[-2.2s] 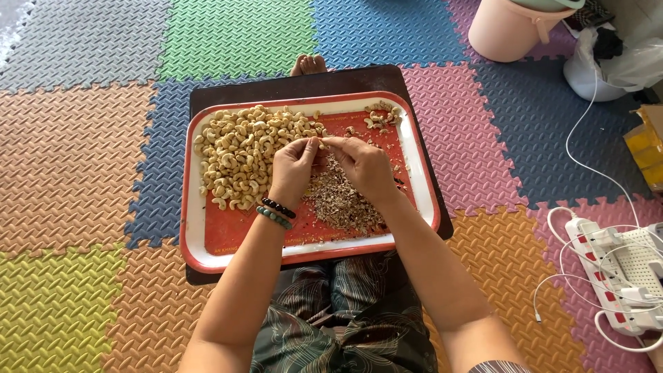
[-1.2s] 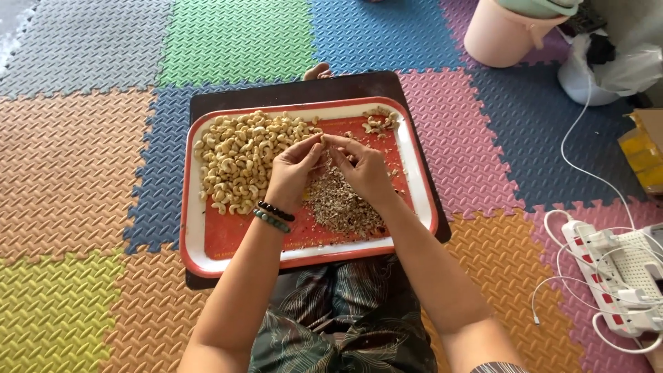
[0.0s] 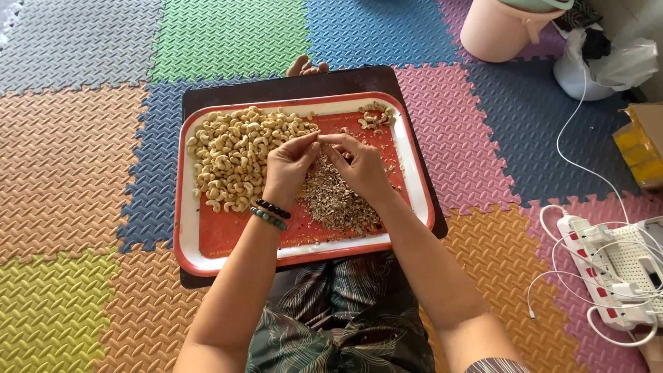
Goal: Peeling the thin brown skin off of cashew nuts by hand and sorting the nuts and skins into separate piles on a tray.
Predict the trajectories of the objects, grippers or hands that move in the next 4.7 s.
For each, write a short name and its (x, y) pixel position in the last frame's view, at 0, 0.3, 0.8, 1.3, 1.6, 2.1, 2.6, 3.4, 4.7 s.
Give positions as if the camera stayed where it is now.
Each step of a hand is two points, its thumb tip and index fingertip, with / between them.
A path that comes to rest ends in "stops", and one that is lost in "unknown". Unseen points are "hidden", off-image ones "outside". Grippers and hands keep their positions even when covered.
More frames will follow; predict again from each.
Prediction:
small black-handled peeling knife: (347, 155) (407, 129) (345, 151) (352, 157) (346, 154) (348, 154) (347, 153) (346, 155) (353, 150)
right hand: (325, 147)/(321, 137) (409, 99)/(397, 94) (323, 144)/(319, 131) (322, 146)/(317, 139) (324, 145)/(316, 134) (324, 142)/(319, 136) (324, 143)/(319, 134) (323, 145)/(317, 138) (332, 139)/(325, 127)

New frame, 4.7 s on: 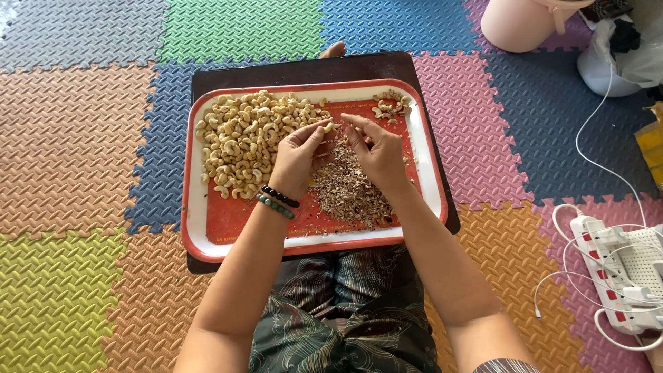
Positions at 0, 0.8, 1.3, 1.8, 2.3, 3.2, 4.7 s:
small black-handled peeling knife: (368, 141) (393, 105) (368, 120) (360, 138) (353, 147) (353, 149) (352, 130)
cashew nut: hidden (380, 107) (341, 126) (321, 121) (323, 127) (327, 130) (330, 130)
left hand: (320, 126)/(327, 120) (320, 135)/(324, 123) (333, 141)/(332, 125) (318, 125)/(320, 118) (316, 125)/(324, 118) (319, 129)/(325, 123) (328, 134)/(325, 116)
right hand: (347, 128)/(341, 116) (382, 107)/(378, 82) (346, 124)/(353, 93) (340, 130)/(333, 117) (330, 142)/(326, 122) (331, 141)/(329, 124) (335, 132)/(341, 100)

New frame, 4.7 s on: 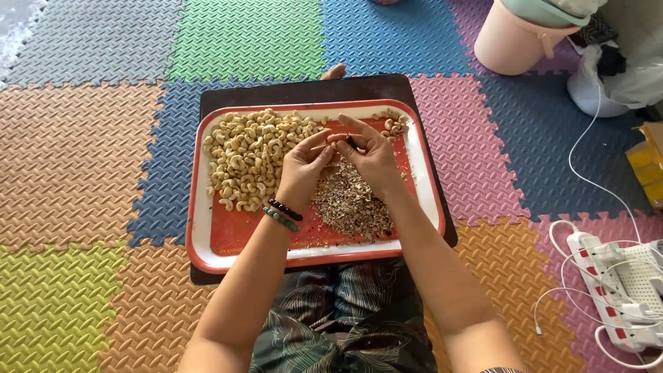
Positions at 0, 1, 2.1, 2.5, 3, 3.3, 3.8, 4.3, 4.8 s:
small black-handled peeling knife: (353, 143) (364, 143) (366, 142) (369, 140) (365, 143) (366, 147) (366, 145) (367, 144) (361, 154)
left hand: (330, 147)/(327, 130) (340, 153)/(333, 137) (335, 151)/(336, 142) (328, 145)/(330, 137) (332, 149)/(334, 143) (329, 148)/(333, 143) (330, 148)/(329, 138) (329, 149)/(332, 138) (318, 146)/(318, 135)
right hand: (336, 145)/(342, 114) (337, 144)/(351, 111) (341, 146)/(350, 117) (348, 143)/(357, 111) (336, 151)/(351, 112) (337, 152)/(347, 117) (338, 153)/(349, 115) (339, 150)/(352, 110) (351, 165)/(343, 133)

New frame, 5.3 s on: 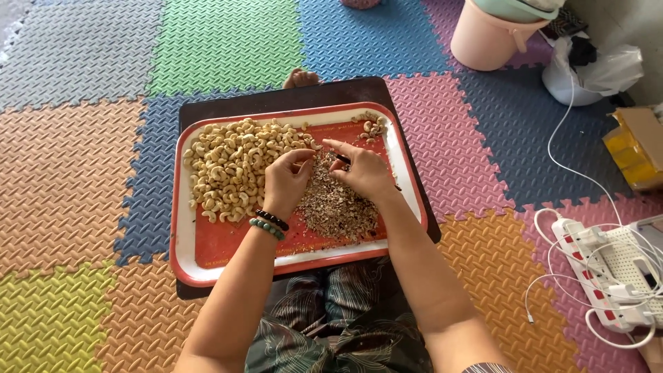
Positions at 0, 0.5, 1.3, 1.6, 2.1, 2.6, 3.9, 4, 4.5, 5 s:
small black-handled peeling knife: (344, 160) (346, 150) (346, 149) (344, 151) (343, 151) (347, 150) (357, 134) (355, 138) (346, 145) (340, 164)
cashew nut: hidden hidden hidden hidden hidden hidden (336, 150) (330, 152) (317, 150) (311, 147)
left hand: (310, 162)/(313, 153) (320, 161)/(318, 156) (316, 160)/(317, 155) (314, 158)/(314, 154) (315, 159)/(317, 155) (313, 158)/(316, 152) (316, 160)/(322, 151) (320, 160)/(319, 143) (307, 153)/(311, 143) (304, 152)/(304, 138)
right hand: (335, 176)/(327, 141) (321, 165)/(323, 123) (319, 163)/(326, 122) (320, 162)/(325, 120) (322, 161)/(321, 125) (327, 159)/(336, 114) (344, 152)/(340, 118) (334, 155)/(332, 117) (328, 140)/(326, 122) (318, 158)/(312, 145)

